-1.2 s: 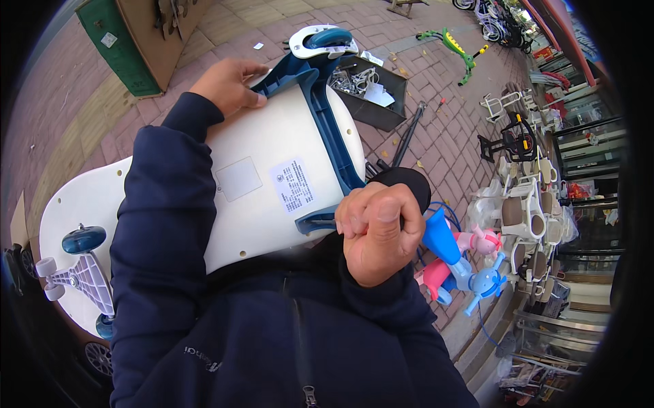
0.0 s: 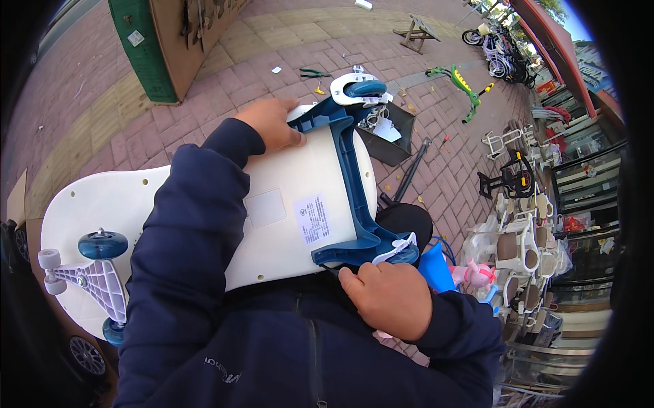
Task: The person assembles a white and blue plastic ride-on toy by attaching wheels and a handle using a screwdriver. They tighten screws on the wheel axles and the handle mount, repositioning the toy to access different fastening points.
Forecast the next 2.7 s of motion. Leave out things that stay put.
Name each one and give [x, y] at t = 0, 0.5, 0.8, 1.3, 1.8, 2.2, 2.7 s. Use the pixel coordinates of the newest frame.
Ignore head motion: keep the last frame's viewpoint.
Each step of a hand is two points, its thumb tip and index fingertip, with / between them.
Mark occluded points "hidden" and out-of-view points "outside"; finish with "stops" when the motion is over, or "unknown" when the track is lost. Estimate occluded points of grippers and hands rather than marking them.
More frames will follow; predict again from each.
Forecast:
white and blue plastic ride-on toy: [257, 212] [258, 210] [259, 207] [263, 206] [266, 210] [266, 208] [295, 211]
red-handled screwdriver: [336, 272] [339, 277] [334, 271] [339, 270] [338, 267] [339, 265] [382, 213]
left hand: [299, 137]/[295, 104] [301, 140]/[291, 110] [299, 138]/[289, 108] [300, 138]/[290, 110] [301, 142]/[292, 120] [301, 141]/[291, 121] [327, 148]/[323, 122]
right hand: [351, 293]/[350, 277] [349, 298]/[348, 288] [346, 291]/[348, 282] [341, 284]/[350, 271] [340, 281]/[354, 272] [340, 279]/[357, 271] [394, 230]/[390, 220]

